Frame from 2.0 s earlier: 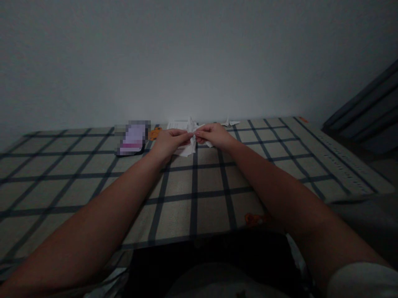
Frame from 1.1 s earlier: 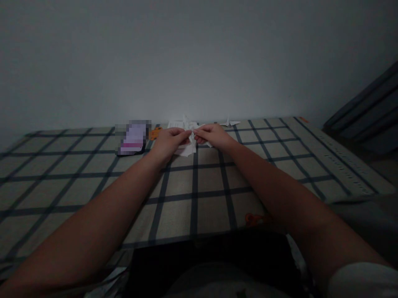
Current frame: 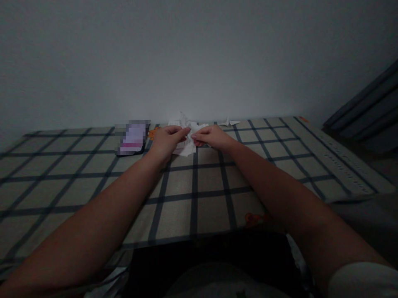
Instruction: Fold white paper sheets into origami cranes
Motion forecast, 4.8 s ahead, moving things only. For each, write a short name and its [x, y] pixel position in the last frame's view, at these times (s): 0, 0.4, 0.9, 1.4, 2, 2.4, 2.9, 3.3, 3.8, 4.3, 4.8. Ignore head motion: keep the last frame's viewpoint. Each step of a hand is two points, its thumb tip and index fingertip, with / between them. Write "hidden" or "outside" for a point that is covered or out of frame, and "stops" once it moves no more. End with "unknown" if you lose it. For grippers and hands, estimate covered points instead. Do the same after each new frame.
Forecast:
left hand: [191, 129]/[187, 136] [191, 129]/[187, 136] [190, 129]/[186, 137] [191, 131]/[187, 138] [194, 134]/[188, 140] [193, 133]/[188, 140] [191, 132]/[187, 138] [188, 129]/[181, 136] [192, 132]/[186, 138] [194, 137]/[188, 141] [196, 140]/[190, 144]

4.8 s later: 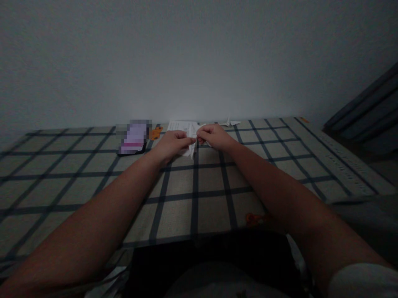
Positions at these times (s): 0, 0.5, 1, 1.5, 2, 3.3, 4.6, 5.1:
left hand: [197, 140]/[190, 144] [199, 141]/[192, 145] [201, 139]/[195, 143] [193, 131]/[187, 126] [194, 132]/[194, 132] [188, 130]/[189, 128] [194, 130]/[190, 130] [195, 133]/[190, 133]
right hand: [197, 133]/[199, 140] [195, 131]/[200, 135] [197, 123]/[201, 133] [193, 129]/[195, 132] [193, 130]/[196, 131] [194, 136]/[192, 131] [193, 129]/[195, 128] [192, 130]/[195, 131]

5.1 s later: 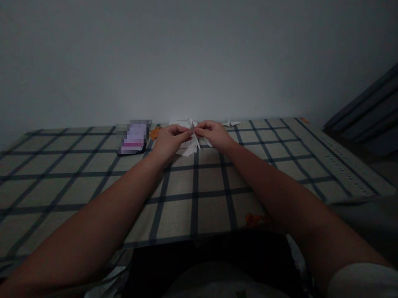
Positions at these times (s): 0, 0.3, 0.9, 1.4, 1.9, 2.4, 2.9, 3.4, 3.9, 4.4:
white origami paper crane: [194, 133] [193, 133] [192, 133] [192, 133] [193, 129] [193, 130] [193, 136] [191, 139] stops
left hand: [196, 133]/[190, 133] [195, 133]/[190, 133] [193, 133]/[183, 126] [191, 134]/[184, 126] [193, 130]/[184, 120] [197, 134]/[190, 137] [195, 137]/[195, 137] [191, 138]/[193, 138] [192, 140]/[192, 141] [196, 137]/[195, 142]
right hand: [192, 130]/[195, 131] [192, 130]/[196, 130] [192, 134]/[196, 124] [193, 136]/[193, 126] [194, 129]/[199, 120] [194, 133]/[194, 118] [196, 130]/[198, 124] [197, 134]/[196, 131] [198, 135]/[197, 136] [197, 134]/[197, 134]

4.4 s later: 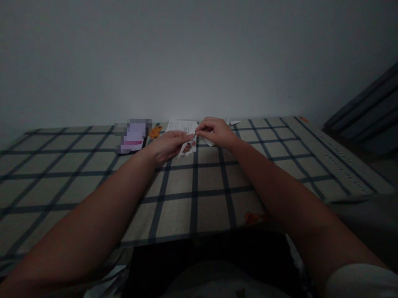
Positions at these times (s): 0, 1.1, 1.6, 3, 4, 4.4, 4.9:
white origami paper crane: [189, 140] [188, 128] [189, 126] [186, 126] [188, 127] [192, 128] [190, 125]
left hand: [196, 136]/[194, 141] [190, 126]/[190, 128] [190, 127]/[191, 129] [189, 125]/[189, 127] [193, 128]/[191, 131] [189, 125]/[190, 125] [187, 124]/[188, 124]
right hand: [197, 133]/[197, 134] [194, 128]/[194, 133] [194, 128]/[193, 129] [191, 128]/[191, 126] [191, 128]/[193, 127] [196, 124]/[197, 124] [194, 125]/[193, 124]

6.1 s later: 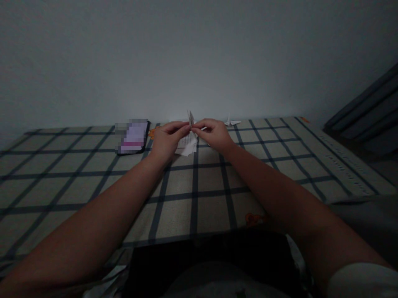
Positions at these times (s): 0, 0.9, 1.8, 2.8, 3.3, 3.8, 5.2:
right hand: [191, 129]/[192, 130] [193, 129]/[192, 124] [194, 130]/[192, 127] [193, 130]/[194, 124] [192, 131]/[193, 131] [192, 130]/[195, 128] [196, 127]/[200, 125]

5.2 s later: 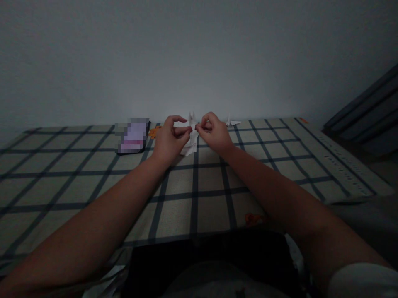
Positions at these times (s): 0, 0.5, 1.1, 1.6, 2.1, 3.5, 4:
left hand: [192, 134]/[186, 121] [192, 129]/[187, 128] [192, 134]/[188, 137] [190, 128]/[186, 128] [187, 125]/[186, 128] [187, 125]/[186, 125] [185, 123]/[183, 122]
right hand: [196, 127]/[200, 126] [192, 129]/[194, 131] [192, 131]/[192, 130] [195, 127]/[197, 129] [195, 122]/[201, 128] [198, 121]/[198, 124] [199, 120]/[201, 120]

